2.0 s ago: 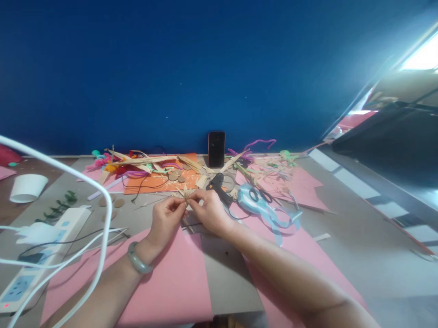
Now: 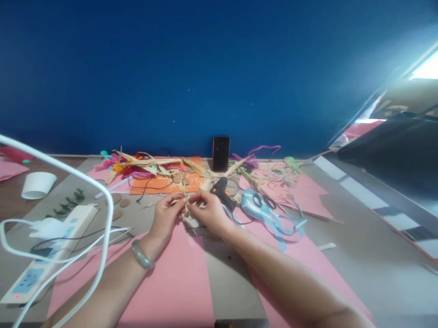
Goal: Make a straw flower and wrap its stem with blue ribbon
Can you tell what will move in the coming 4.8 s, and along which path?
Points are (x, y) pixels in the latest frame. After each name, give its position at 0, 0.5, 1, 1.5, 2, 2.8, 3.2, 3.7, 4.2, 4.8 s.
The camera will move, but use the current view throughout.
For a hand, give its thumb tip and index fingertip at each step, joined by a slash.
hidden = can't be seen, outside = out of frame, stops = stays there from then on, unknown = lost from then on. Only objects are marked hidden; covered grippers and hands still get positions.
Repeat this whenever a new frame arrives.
straw flower on a thin stem: (187, 199) (189, 199) (188, 199) (188, 200) (187, 201) (187, 201) (187, 200) (182, 193) (176, 188) (171, 187)
left hand: (187, 199)/(184, 198) (189, 202)/(187, 199) (188, 200)/(188, 200) (188, 202)/(188, 199) (189, 202)/(185, 204) (187, 201)/(185, 203) (188, 201)/(186, 203) (183, 194)/(182, 197) (175, 189)/(174, 191) (170, 186)/(169, 189)
right hand: (190, 204)/(190, 203) (190, 202)/(190, 207) (186, 205)/(188, 208) (187, 208)/(189, 210) (187, 209)/(189, 211) (187, 207)/(190, 210) (188, 205)/(190, 210) (196, 193)/(195, 191) (201, 189)/(199, 195) (190, 210)/(191, 212)

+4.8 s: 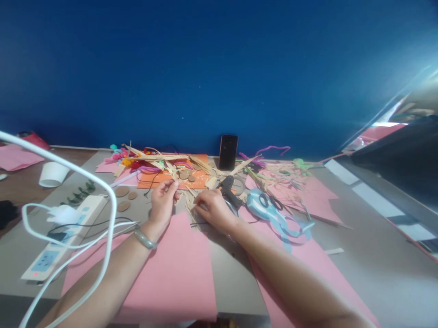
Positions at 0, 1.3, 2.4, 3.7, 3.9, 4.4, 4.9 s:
straw flower on a thin stem: (179, 182) (186, 186) (189, 188) (195, 192) stops
left hand: (178, 182)/(177, 184) (185, 185)/(185, 189) (188, 188)/(189, 191) (197, 195)/(195, 199) (194, 193)/(193, 196) stops
right hand: (196, 206)/(197, 208) (202, 191)/(203, 195) (205, 195)/(204, 198) (201, 192)/(204, 192) (199, 195)/(202, 194) stops

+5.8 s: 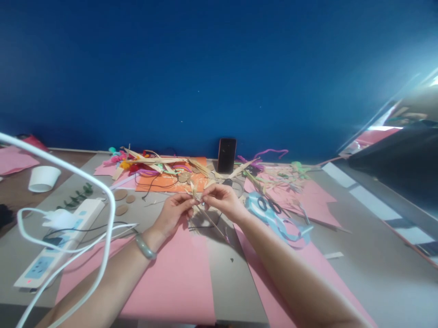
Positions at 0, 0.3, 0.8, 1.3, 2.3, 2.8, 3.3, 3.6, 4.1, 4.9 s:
black hot glue gun: (227, 183) (227, 183) (227, 183) (227, 183) (227, 183) (227, 183) (223, 189) (222, 190) (222, 186) (207, 187)
right hand: (203, 198)/(205, 197) (202, 198)/(204, 199) (205, 203)/(207, 201) (199, 199)/(202, 199) (198, 196)/(204, 204) (204, 189)/(206, 198) (227, 192)/(233, 194) (229, 198)/(229, 188) (235, 192)/(232, 186) (209, 196)/(215, 205)

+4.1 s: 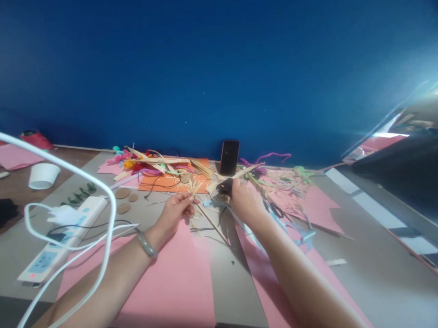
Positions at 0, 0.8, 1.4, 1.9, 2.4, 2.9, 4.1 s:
black hot glue gun: (224, 188) (211, 188) (208, 189) (208, 190) (208, 190) (208, 188) (228, 188)
left hand: (195, 197)/(194, 200) (194, 197)/(193, 200) (193, 195)/(193, 200) (192, 194)/(193, 199) (193, 194)/(192, 199) (192, 194)/(193, 199) (201, 204)/(200, 206)
right hand: (237, 195)/(234, 188) (212, 197)/(217, 206) (208, 198)/(218, 210) (207, 198)/(218, 212) (207, 199)/(218, 211) (207, 197)/(218, 209) (202, 198)/(203, 202)

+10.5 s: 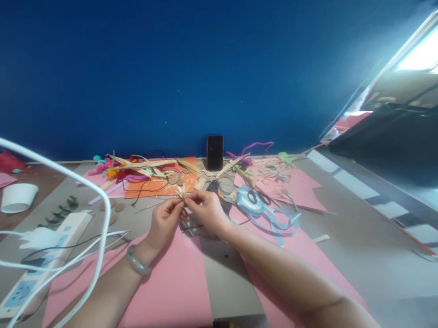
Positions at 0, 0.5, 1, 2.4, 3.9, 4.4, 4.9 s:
left hand: (184, 204)/(185, 205) (184, 204)/(185, 205) (183, 203)/(184, 203) (184, 203)/(185, 204) (181, 200)/(182, 199) (178, 203)/(183, 195) (181, 202)/(178, 203)
right hand: (187, 200)/(187, 206) (185, 200)/(187, 207) (187, 200)/(187, 202) (187, 199)/(187, 204) (184, 202)/(183, 207) (182, 202)/(183, 209) (181, 206)/(181, 210)

